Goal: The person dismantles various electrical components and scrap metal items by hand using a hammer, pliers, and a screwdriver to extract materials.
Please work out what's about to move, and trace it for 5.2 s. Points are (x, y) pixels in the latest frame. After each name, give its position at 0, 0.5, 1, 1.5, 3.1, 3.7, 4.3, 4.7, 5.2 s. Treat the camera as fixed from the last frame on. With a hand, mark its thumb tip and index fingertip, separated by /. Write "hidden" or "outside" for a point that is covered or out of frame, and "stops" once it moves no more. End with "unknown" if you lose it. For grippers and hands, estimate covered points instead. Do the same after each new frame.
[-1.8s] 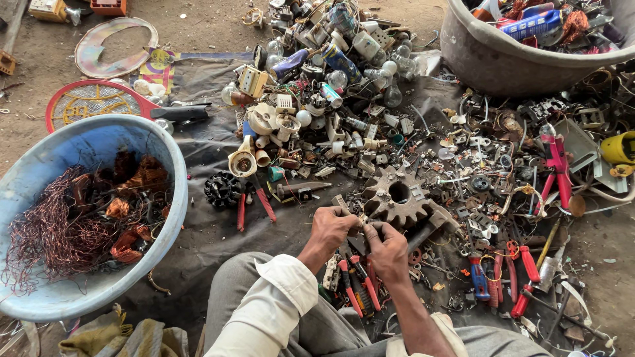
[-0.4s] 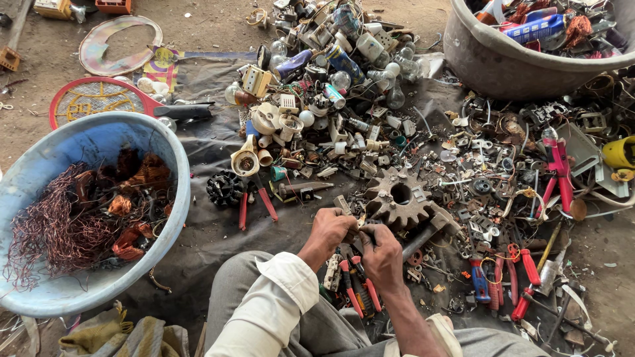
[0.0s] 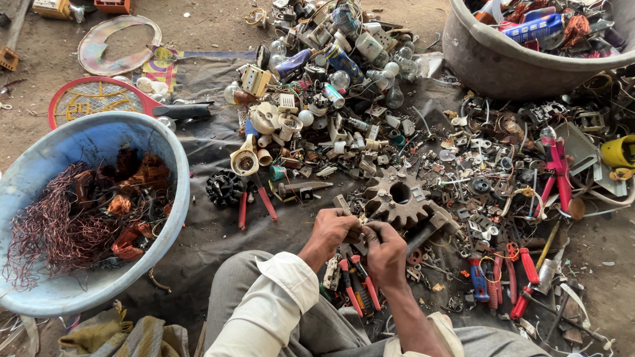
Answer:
pliers with red and black handles: (356, 278) (356, 278) (356, 278) (356, 278) (356, 278) (356, 278) (380, 247) (409, 248) (434, 251)
left hand: (357, 221)/(357, 222) (360, 222)/(362, 220) (359, 220)/(361, 219) (360, 220)/(361, 218) (233, 180)/(235, 178) (270, 184)/(274, 178) (328, 244)/(326, 241) (346, 239)/(342, 239) (336, 199)/(334, 208)
right hand: (367, 228)/(366, 226) (365, 231)/(364, 228) (369, 228)/(367, 224) (370, 228)/(367, 226) (394, 214)/(390, 213) (346, 260)/(356, 247) (377, 241)/(379, 229) (396, 244)/(403, 240) (417, 246)/(430, 249)

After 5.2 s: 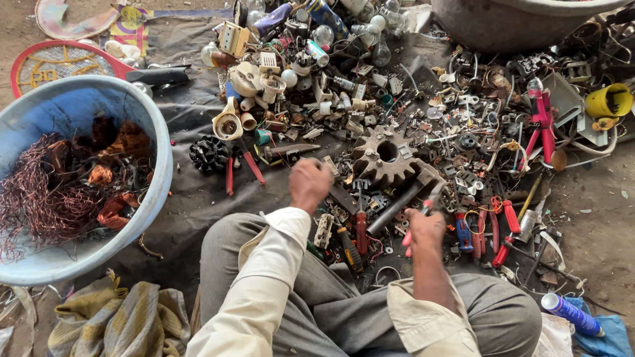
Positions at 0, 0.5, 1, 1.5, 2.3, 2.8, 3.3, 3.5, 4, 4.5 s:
pliers with red and black handles: (424, 212) (398, 224) (406, 214) stops
small scrap piece: hidden hidden hidden (349, 103) (357, 177) hidden hidden hidden hidden hidden
small brass and metal switch part: hidden hidden hidden hidden hidden hidden hidden hidden (361, 202) (374, 208)
left hand: (324, 166)/(323, 176) (327, 143)/(323, 138) (327, 119)/(328, 113) (354, 113)/(358, 107) (347, 175)/(354, 177) (39, 129)/(26, 126) (334, 170)/(329, 159) (337, 184)/(330, 177) (360, 200)/(356, 198) (366, 201)/(371, 207)
right hand: (407, 209)/(420, 212) (395, 207)/(412, 203) (347, 195)/(352, 190) (348, 194)/(350, 193) (367, 179)/(370, 163) (403, 172)/(404, 170) (391, 226)/(392, 227) (402, 265)/(411, 259) (386, 256)/(388, 247) (378, 217)/(379, 209)

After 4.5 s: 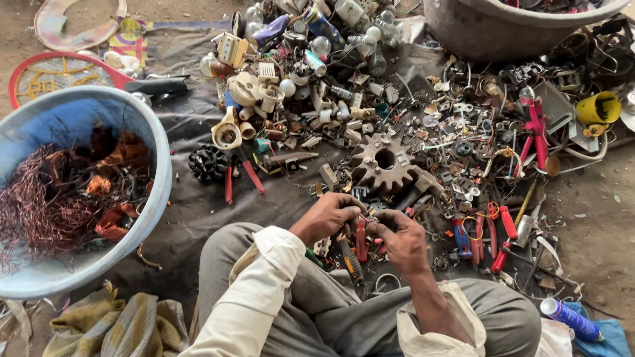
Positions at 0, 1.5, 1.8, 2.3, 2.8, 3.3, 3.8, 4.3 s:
small brass and metal switch part: (367, 216) (366, 207) (358, 173) (356, 160) (332, 147) (362, 169) stops
left hand: (359, 210)/(364, 215) (364, 208)/(364, 202) (352, 175)/(356, 170) (356, 156)/(355, 160) (328, 147)/(331, 151) (360, 167)/(361, 164) (358, 163)/(357, 160) (363, 160)/(362, 157)
right hand: (371, 225)/(372, 217) (375, 215)/(373, 206) (399, 210)/(413, 206) (387, 197)/(406, 184) (381, 161)/(374, 159) (407, 167)/(412, 166) (396, 222)/(434, 208) (401, 218)/(424, 210)

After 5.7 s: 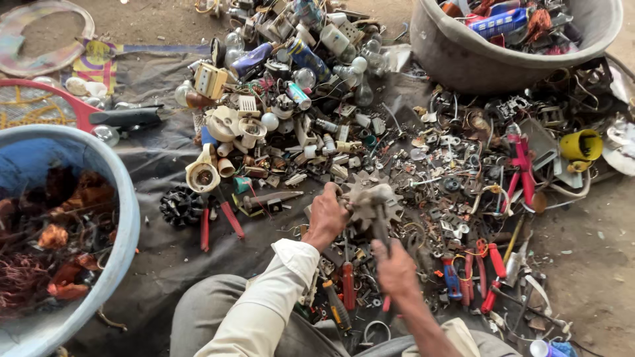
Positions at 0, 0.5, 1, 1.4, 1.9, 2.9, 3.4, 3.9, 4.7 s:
metal hammer with dark handle: (381, 224) (376, 221) (445, 227) (513, 223) (428, 210) (384, 219) (391, 225) (424, 220) (375, 229)
left hand: (342, 203)/(336, 196) (346, 207)/(337, 196) (341, 204)/(338, 197) (341, 203)/(338, 195) (347, 201)/(340, 193) (346, 203)/(338, 197) (339, 214)/(343, 206) (338, 215)/(342, 210) (337, 218)/(341, 211)
right hand: (378, 245)/(385, 251) (374, 246)/(382, 253) (411, 237)/(398, 244) (468, 251)/(449, 241) (420, 236)/(412, 242) (381, 235)/(391, 248) (384, 246)/(384, 259) (410, 247)/(404, 249) (373, 250)/(377, 267)

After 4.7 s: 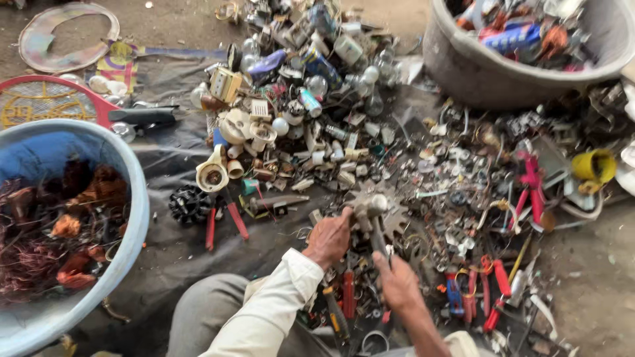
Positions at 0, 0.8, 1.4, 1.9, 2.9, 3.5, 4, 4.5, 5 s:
metal hammer with dark handle: (378, 232) (455, 229) (457, 223) (398, 228) (384, 227) (387, 228) (381, 229) (382, 226) (384, 223)
left hand: (343, 221)/(347, 214) (342, 224)/(344, 216) (344, 223)/(345, 212) (345, 221)/(347, 210) (356, 212)/(352, 217) stops
right hand: (377, 255)/(380, 272) (431, 256)/(420, 255) (433, 251)/(418, 251) (398, 248)/(391, 266) (379, 248)/(387, 267) (380, 250)/(384, 270) (379, 250)/(386, 265) (376, 245)/(384, 262) (379, 243)/(386, 259)

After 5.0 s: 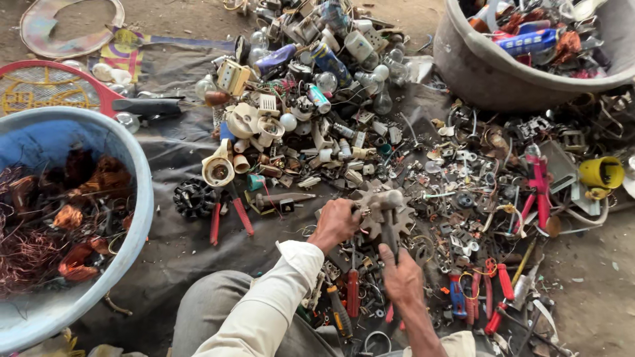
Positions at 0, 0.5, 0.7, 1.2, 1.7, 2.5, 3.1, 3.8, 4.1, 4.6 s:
metal hammer with dark handle: (388, 226) (394, 232) (401, 240) (404, 240) (406, 224) (411, 219) stops
small brass and metal switch part: (361, 210) (361, 212) (360, 208) (359, 207) (358, 201) (365, 205) (371, 211) (379, 220) (376, 220) (364, 213)
left hand: (358, 212)/(356, 215) (359, 211)/(357, 211) (358, 210)/(357, 207) (353, 206)/(356, 206) (353, 199)/(353, 199) (356, 199)/(356, 198) (363, 205)/(370, 203) (377, 218)/(380, 213) (375, 219)/(379, 216) (365, 206)/(367, 200)
right hand: (384, 247)/(389, 263) (392, 248)/(387, 267) (387, 254)/(389, 268) (387, 258)/(402, 258) (396, 235)/(409, 223) (371, 208)/(374, 206) (385, 214)/(384, 210) (383, 220)/(380, 217) (381, 222)/(379, 219) (364, 216)/(365, 212)

